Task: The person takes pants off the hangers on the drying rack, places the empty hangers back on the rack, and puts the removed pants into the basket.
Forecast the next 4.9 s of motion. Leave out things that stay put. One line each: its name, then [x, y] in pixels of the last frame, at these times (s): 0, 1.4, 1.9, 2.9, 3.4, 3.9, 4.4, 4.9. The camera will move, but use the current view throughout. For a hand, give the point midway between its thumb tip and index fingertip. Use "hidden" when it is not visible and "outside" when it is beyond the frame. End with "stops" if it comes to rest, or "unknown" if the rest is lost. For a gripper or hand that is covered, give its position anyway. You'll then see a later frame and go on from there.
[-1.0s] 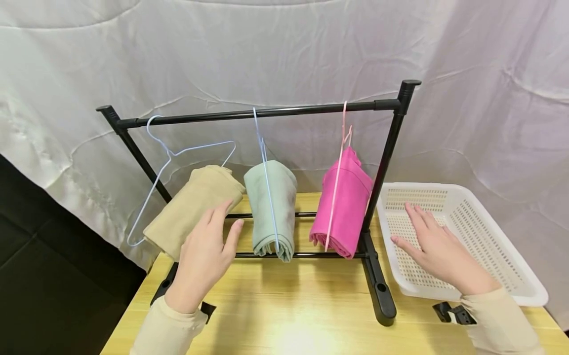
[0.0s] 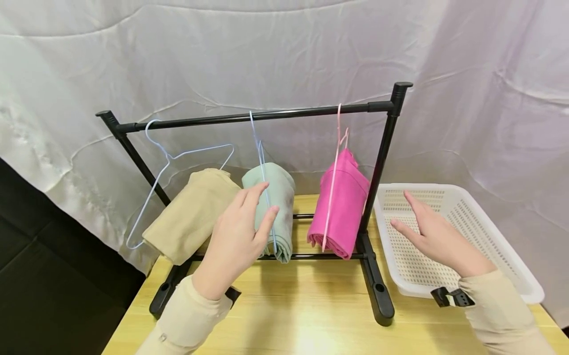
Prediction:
left hand: [274, 195] [337, 197] [333, 199] [332, 200] [330, 201] [330, 203] [328, 201] [327, 199]
right hand: [399, 205] [388, 175] [384, 167] [375, 162] stops

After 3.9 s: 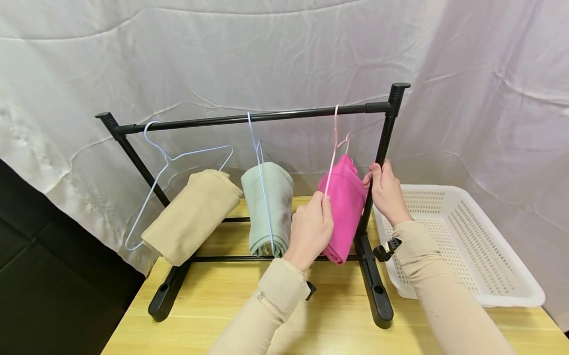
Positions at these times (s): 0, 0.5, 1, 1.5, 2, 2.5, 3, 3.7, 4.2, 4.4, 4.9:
folded pink pants: [344, 206] [343, 208] [343, 208] [342, 206] [341, 203] [339, 200] [337, 202] [332, 213] [331, 224] [330, 226] [328, 231]
pink wire hanger: [331, 170] [329, 169] [328, 168] [327, 165] [325, 158] [323, 153] [319, 153] [313, 166] [315, 177] [314, 180] [312, 189]
left hand: [328, 204] [326, 202] [325, 200] [324, 197] [321, 192] [320, 190] [316, 194] [310, 209] [311, 220] [312, 223] [310, 230]

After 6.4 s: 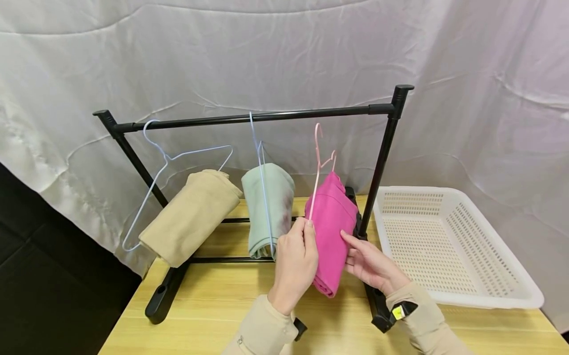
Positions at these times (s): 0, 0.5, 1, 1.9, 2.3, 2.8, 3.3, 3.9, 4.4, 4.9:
folded pink pants: [333, 233] [338, 233] [341, 233] [344, 231] [347, 228] [350, 227] [353, 224] [355, 221] [360, 218] [364, 215]
pink wire hanger: [316, 188] [315, 190] [315, 192] [316, 195] [316, 197] [315, 199] [311, 201] [307, 203] [307, 205] [309, 207]
left hand: [314, 230] [314, 230] [313, 232] [313, 235] [313, 238] [312, 241] [307, 243] [304, 244] [305, 245] [309, 245]
right hand: [339, 235] [341, 228] [346, 218] [344, 209] [347, 207] [350, 204] [357, 198] [360, 194] [367, 189] [372, 186]

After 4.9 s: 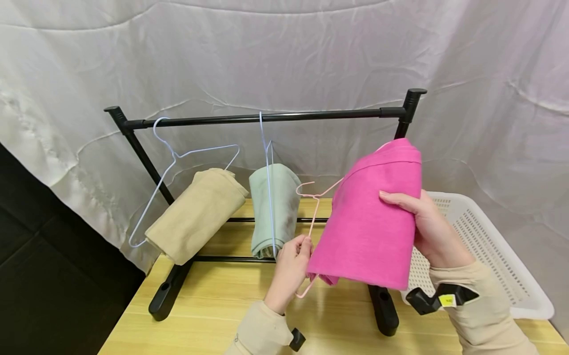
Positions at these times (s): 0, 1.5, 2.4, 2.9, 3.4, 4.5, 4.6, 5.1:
folded pink pants: [373, 218] [386, 208] [404, 217] [428, 226] [450, 228] [470, 210] [470, 206] [451, 204]
pink wire hanger: [317, 209] [323, 220] [325, 223] [334, 224] [333, 219] [329, 212] stops
right hand: [382, 189] [400, 176] [420, 178] [441, 186] [459, 194] [469, 184] [467, 183] [453, 185]

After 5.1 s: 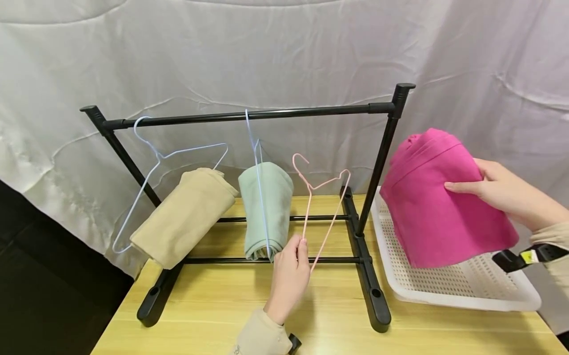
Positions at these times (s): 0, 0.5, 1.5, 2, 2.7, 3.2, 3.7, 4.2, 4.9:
folded pink pants: [441, 200] [425, 222] [427, 239] [430, 264] stops
pink wire hanger: [320, 210] [321, 212] [325, 212] [327, 212] [327, 201] [332, 189] [335, 177] [336, 163] [340, 156]
left hand: [308, 249] [308, 250] [310, 251] [312, 249] [315, 238] [317, 230] [319, 221] [320, 208] [330, 193]
right hand: [443, 181] [430, 202] unknown

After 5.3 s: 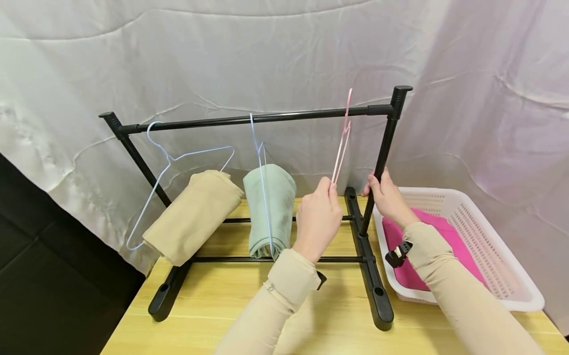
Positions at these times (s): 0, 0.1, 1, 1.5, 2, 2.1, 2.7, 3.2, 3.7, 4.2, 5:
pink wire hanger: [341, 153] [342, 153] [343, 165] [347, 168] [345, 169] [347, 179] stops
left hand: [335, 191] [336, 191] [339, 201] [341, 204] [339, 208] [338, 210] [329, 212] [303, 199] [283, 186] [267, 176] [270, 177]

